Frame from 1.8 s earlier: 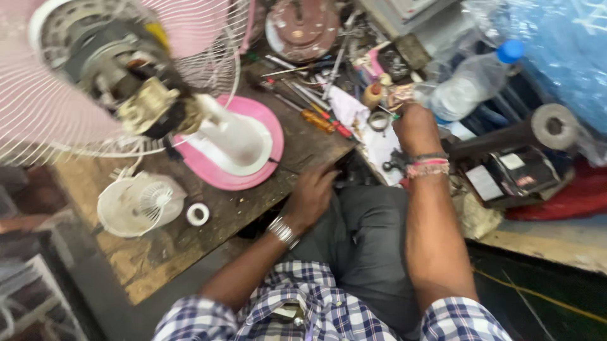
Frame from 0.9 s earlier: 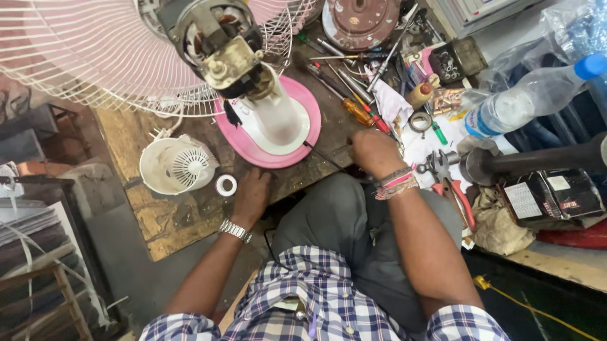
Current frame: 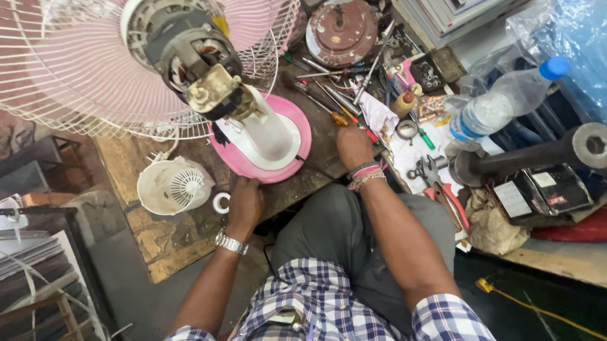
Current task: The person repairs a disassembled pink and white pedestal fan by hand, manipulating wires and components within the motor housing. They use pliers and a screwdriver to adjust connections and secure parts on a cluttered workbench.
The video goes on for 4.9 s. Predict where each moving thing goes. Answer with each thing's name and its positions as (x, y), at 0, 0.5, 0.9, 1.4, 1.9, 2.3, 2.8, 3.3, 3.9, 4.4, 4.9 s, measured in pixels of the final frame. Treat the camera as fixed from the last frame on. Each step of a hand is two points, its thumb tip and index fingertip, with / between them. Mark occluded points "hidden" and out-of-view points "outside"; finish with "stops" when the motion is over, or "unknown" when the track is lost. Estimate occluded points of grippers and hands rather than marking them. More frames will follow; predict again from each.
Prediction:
pink and white fan: (194, 59) (193, 61) (137, 80) (164, 85) (179, 85) (193, 87) (191, 109) (182, 103) (173, 111) (181, 122) (184, 118)
orange-handled screwdriver: (335, 116) (335, 116) (335, 116) (325, 115) (316, 115) (319, 123) (323, 126) stops
black-handled screwdriver: (341, 72) (341, 72) (341, 72) (341, 72) (341, 72) (341, 72) (358, 70) (377, 68) (382, 59) stops
left hand: (260, 187)/(259, 179) (288, 132)/(240, 118) (258, 158)/(235, 131) (273, 150)/(234, 134) (284, 170)/(244, 152) (286, 172)/(251, 156) (285, 174)/(252, 160) (285, 176)/(248, 159) (284, 178)/(251, 160) stops
right hand: (345, 138)/(345, 139) (316, 174)/(320, 171) (295, 190)/(290, 188) (332, 122)/(335, 117) (328, 132)/(320, 120) (326, 128)/(328, 120) (349, 68)/(349, 64) (360, 81)/(357, 74) (347, 69)/(352, 61) (375, 44)/(370, 43) (337, 68)/(341, 65)

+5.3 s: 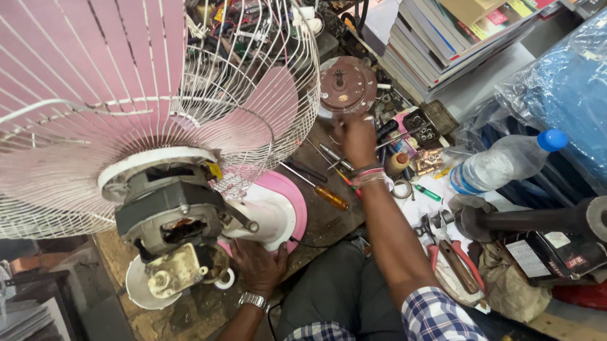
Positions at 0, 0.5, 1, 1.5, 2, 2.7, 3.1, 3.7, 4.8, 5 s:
pink and white fan: (173, 210) (169, 208) (162, 202) (158, 199) (152, 199) (154, 194) (156, 191) (150, 195) (168, 191) (164, 189)
orange-handled screwdriver: (322, 192) (322, 192) (322, 192) (322, 192) (322, 192) (322, 192) (322, 192) (313, 191) (313, 201) (313, 201)
dark slim hand tool: (307, 171) (307, 171) (307, 171) (307, 171) (307, 171) (307, 171) (317, 164) (302, 199) stops
steel socket tube: (365, 116) (402, 114) hidden hidden hidden hidden hidden hidden hidden hidden
right hand: (335, 125)/(339, 120) (393, 116)/(397, 110) (348, 151)/(347, 144) (349, 152)/(348, 148) (352, 181)/(357, 175) (319, 179)/(326, 176) (336, 181)/(342, 178) (317, 192)/(320, 185) (293, 151)/(296, 146) (302, 159)/(294, 154)

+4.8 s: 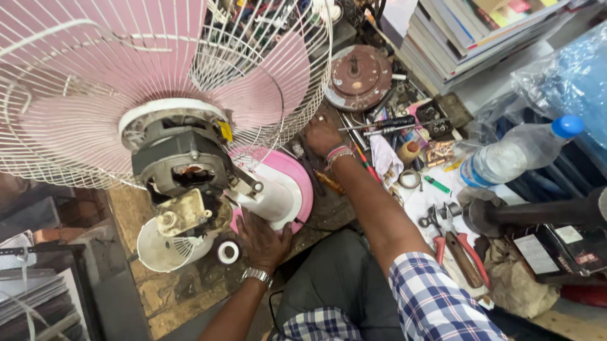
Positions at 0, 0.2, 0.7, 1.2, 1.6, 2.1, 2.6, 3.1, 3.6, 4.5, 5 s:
pink and white fan: (182, 163) (179, 162) (174, 157) (177, 160) (172, 161) (162, 160) (172, 158) (174, 153) (166, 152) (170, 156) (168, 158)
orange-handled screwdriver: (322, 177) (322, 177) (322, 177) (322, 177) (322, 177) (322, 177) (322, 177) (322, 177) (312, 161) (314, 157) (314, 149)
green plastic piece: hidden (298, 120) (315, 136) (363, 105) (348, 150) (334, 137) stops
dark slim hand tool: (309, 170) (309, 170) (309, 170) (309, 170) (309, 170) (309, 170) (309, 170) (309, 170) (309, 170) (309, 170) (314, 155)
right hand: (304, 133)/(307, 129) (312, 141)/(305, 136) (329, 144)/(332, 138) (360, 118)/(362, 116) (355, 143)/(353, 133) (344, 186)/(339, 182) (354, 164)/(354, 166) (317, 195)/(322, 167) (305, 172)/(313, 157) (316, 173)/(321, 155) (311, 170)/(316, 152)

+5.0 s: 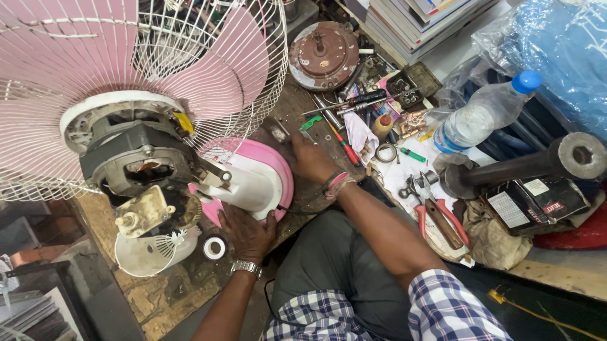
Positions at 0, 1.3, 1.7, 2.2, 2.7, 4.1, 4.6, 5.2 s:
orange-handled screwdriver: (289, 136) (348, 96) (349, 101) stops
small metal screw: hidden hidden hidden hidden (322, 176) (316, 159) (315, 159) (315, 166)
left hand: (272, 212)/(231, 199) (273, 211)/(231, 198) (272, 211)/(230, 198) (272, 211)/(230, 199) (270, 212)/(229, 199) (308, 156)/(311, 156) (311, 156)/(314, 156) (312, 161)/(315, 166)
right hand: (290, 158)/(293, 140) (346, 115)/(349, 116) (333, 150)/(333, 145) (335, 148)/(338, 148) (322, 178)/(323, 175) (320, 162)/(318, 153) (318, 164)/(318, 155) (317, 170)/(319, 163)

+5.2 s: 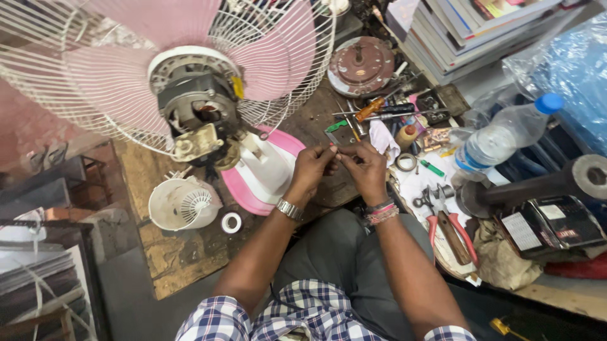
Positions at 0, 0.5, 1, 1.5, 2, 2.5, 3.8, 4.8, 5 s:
pink and white fan: (197, 104) (197, 104) (232, 89) (232, 84) (230, 85) (219, 80) (229, 82) stops
small metal screw: (338, 152) (300, 142) (302, 137) (303, 145) (302, 143) (292, 140) (280, 131) (274, 135) (270, 132)
left hand: (336, 147)/(338, 153) (233, 172)/(179, 116) (284, 135)/(271, 84) (271, 120)/(269, 82) (265, 119)/(259, 90) (251, 122)/(245, 95) (274, 126)/(250, 97) stops
right hand: (339, 156)/(342, 149) (305, 151)/(306, 142) (315, 131)/(308, 123) (316, 135)/(309, 126) (314, 132)/(308, 123) (305, 128)/(300, 121) (304, 132)/(296, 123) (284, 136)/(280, 126) (279, 132)/(275, 122)

